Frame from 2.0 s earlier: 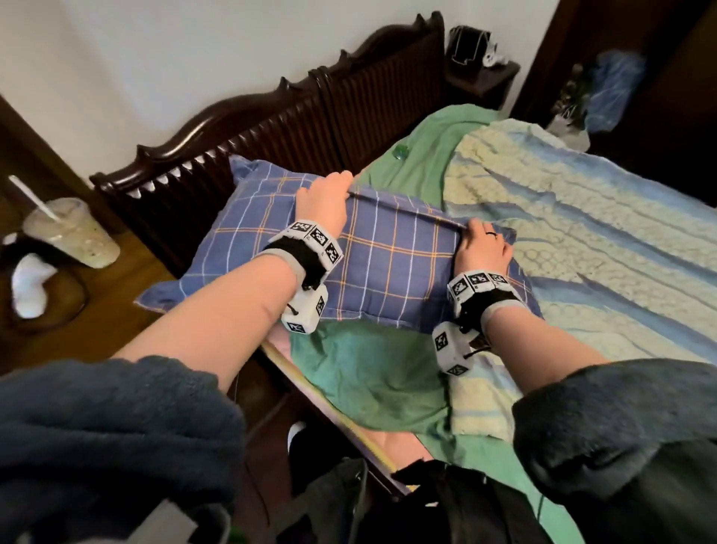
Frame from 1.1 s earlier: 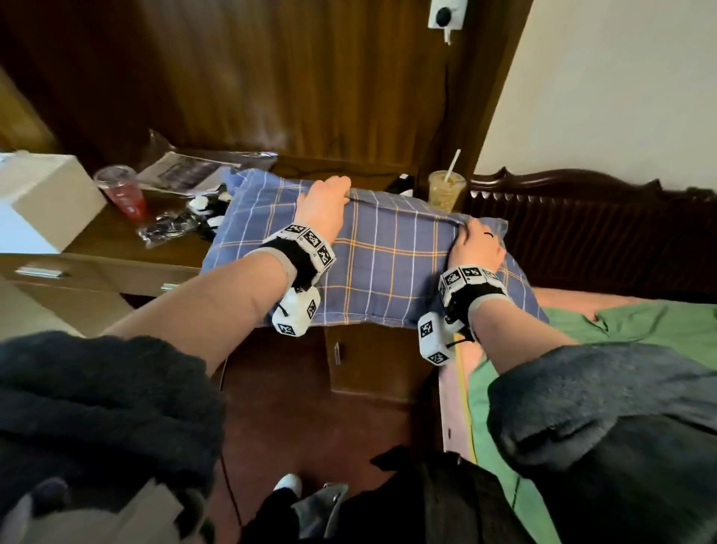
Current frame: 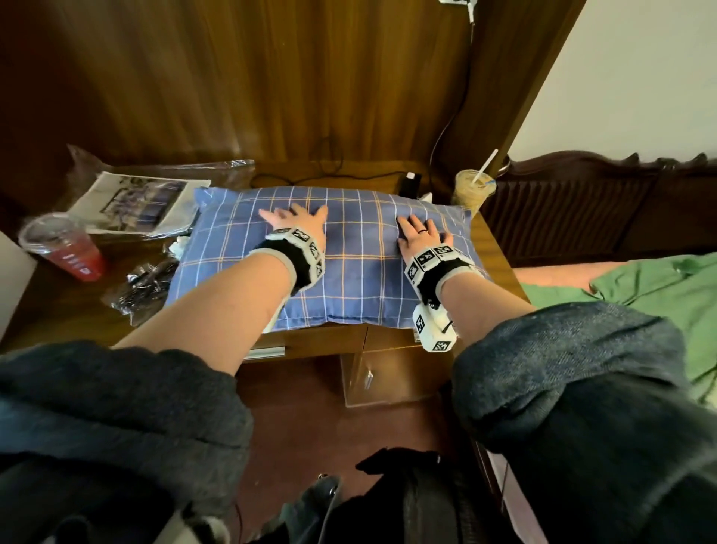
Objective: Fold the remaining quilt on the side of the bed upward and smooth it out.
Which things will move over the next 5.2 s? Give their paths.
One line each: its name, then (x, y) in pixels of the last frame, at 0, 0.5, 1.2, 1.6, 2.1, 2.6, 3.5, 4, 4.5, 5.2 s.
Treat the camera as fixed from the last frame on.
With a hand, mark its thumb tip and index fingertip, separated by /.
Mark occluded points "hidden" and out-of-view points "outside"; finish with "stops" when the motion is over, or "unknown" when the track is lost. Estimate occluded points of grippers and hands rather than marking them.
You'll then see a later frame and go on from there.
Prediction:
blue plaid pillow: (330, 256) (290, 231) stops
yellow and blue striped quilt: (706, 387) (706, 387) (706, 387) (706, 387) outside outside outside outside outside outside
left hand: (315, 236)/(323, 204) (536, 244)/(546, 212) outside outside (692, 515)/(707, 529) outside (671, 368)/(679, 356) (574, 305)/(584, 302) (549, 338)/(559, 335) (613, 426)/(608, 432)
right hand: (400, 237)/(398, 216) (575, 264)/(583, 222) outside outside outside outside (702, 463)/(706, 444) (618, 369)/(606, 373) (595, 429)/(610, 426) (634, 478)/(631, 477)

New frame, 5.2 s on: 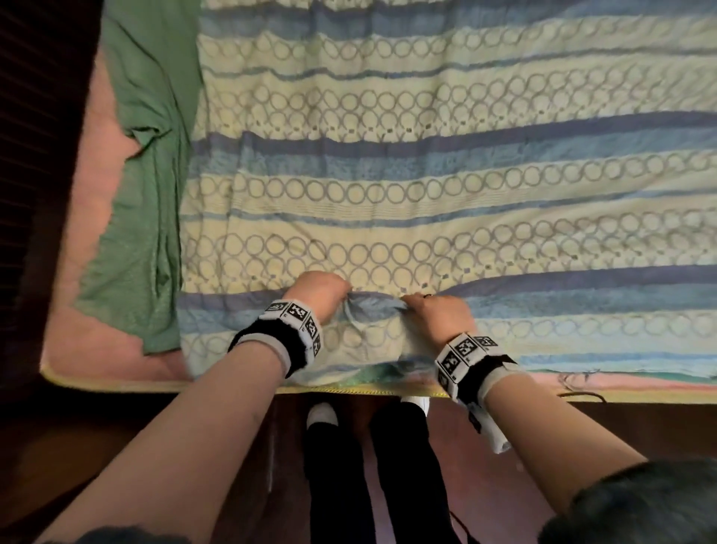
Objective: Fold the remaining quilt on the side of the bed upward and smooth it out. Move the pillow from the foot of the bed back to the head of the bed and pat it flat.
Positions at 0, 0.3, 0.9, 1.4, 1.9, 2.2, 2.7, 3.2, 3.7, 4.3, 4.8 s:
yellow and blue striped quilt: (459, 168) (471, 144) (421, 173) (409, 172) (425, 127) outside stops
left hand: (336, 292)/(344, 291) (337, 299)/(342, 299) (207, 259)/(183, 259) (219, 268)/(205, 268) (176, 273)/(168, 270) (103, 244)/(75, 202) unknown
right hand: (403, 306)/(400, 295) (394, 316)/(393, 313) (268, 302)/(262, 257) (244, 306)/(236, 259) (212, 299)/(209, 259) (213, 230)/(182, 171) unknown

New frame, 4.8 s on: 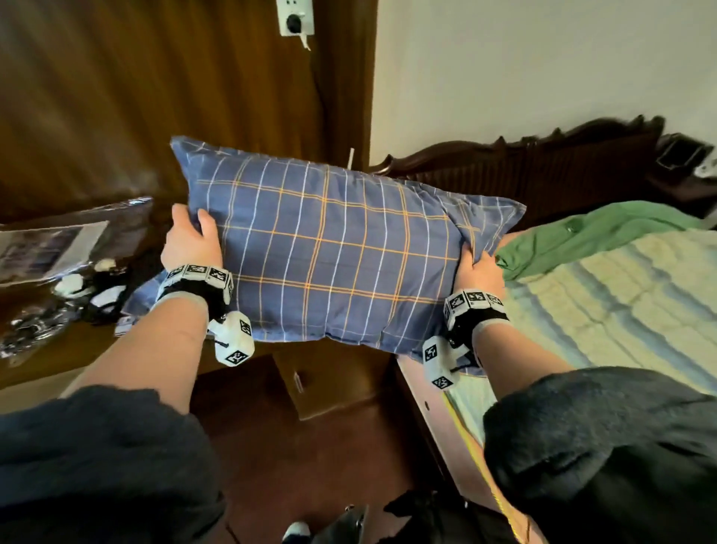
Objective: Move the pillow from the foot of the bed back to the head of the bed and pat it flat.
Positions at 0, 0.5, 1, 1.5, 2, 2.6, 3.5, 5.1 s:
blue plaid pillow: (334, 252) (570, 289) (628, 327) (602, 352) (602, 352) (588, 364) (595, 348) (593, 361)
left hand: (199, 210)/(190, 219) (483, 205)/(468, 207) (579, 240)/(566, 239) (619, 315)/(632, 300) (618, 325)/(625, 310) (584, 318)/(569, 302) (585, 316)/(601, 304) (536, 301)/(519, 275)
right hand: (469, 243)/(468, 262) outside outside (673, 327)/(706, 324) (647, 343)/(672, 336) (661, 405)/(680, 422) (638, 355)/(677, 359) (659, 432)/(716, 478)

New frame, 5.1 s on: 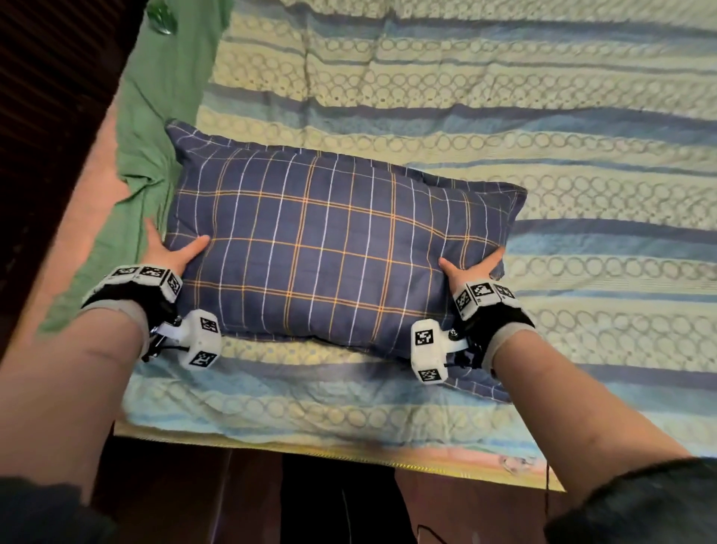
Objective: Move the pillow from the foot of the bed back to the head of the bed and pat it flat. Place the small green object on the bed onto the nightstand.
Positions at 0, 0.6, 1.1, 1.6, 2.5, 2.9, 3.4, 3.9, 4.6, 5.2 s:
blue plaid pillow: (334, 249) (157, 163) (1, 170) (47, 206) (48, 183) stops
left hand: (204, 238)/(144, 220) outside outside (29, 309)/(23, 336) outside (35, 222)/outside (497, 259)/(458, 203) outside outside outside
right hand: (444, 260)/(506, 252) (350, 164)/(354, 152) (113, 43)/(130, 44) (54, 161)/(83, 121) (56, 128)/(53, 58) (257, 171)/(199, 91) (659, 396)/(679, 299) outside outside outside

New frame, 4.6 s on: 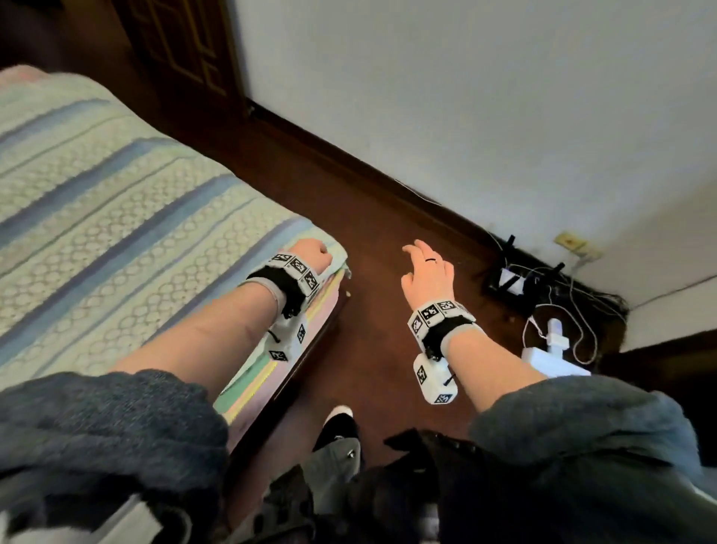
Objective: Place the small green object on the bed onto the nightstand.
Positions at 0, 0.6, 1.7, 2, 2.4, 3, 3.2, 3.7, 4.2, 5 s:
left hand: (326, 257)/(325, 264) (414, 90)/(413, 103) outside outside outside outside outside outside outside unknown
right hand: (412, 272)/(405, 244) (484, 104)/(478, 93) outside outside outside outside outside outside outside unknown

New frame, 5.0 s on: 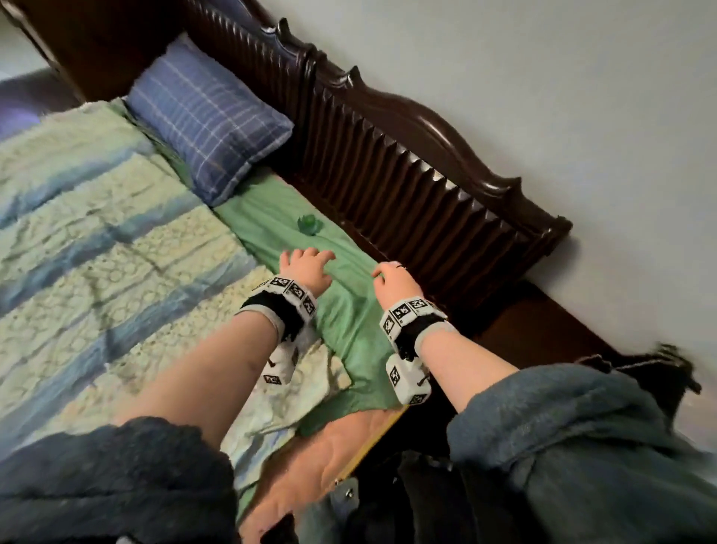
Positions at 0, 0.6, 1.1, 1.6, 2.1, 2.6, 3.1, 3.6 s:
small translucent green ball: (308, 224) (308, 224) (308, 224) (308, 235) (346, 232) (409, 250) (519, 313) (563, 327)
left hand: (326, 274)/(334, 253) (307, 224)/(316, 214) (307, 235)/(300, 212) (319, 238)/(307, 231) (345, 222)/(352, 239) (409, 237)/(410, 255) (513, 298)/(520, 300) (566, 312)/(573, 316)
right hand: (380, 277)/(371, 277) (349, 228)/(345, 222) (320, 234)/(318, 225) (329, 238)/(320, 233) (344, 246)/(349, 218) (397, 259)/(411, 236) (504, 314)/(526, 298) (553, 332)/(573, 316)

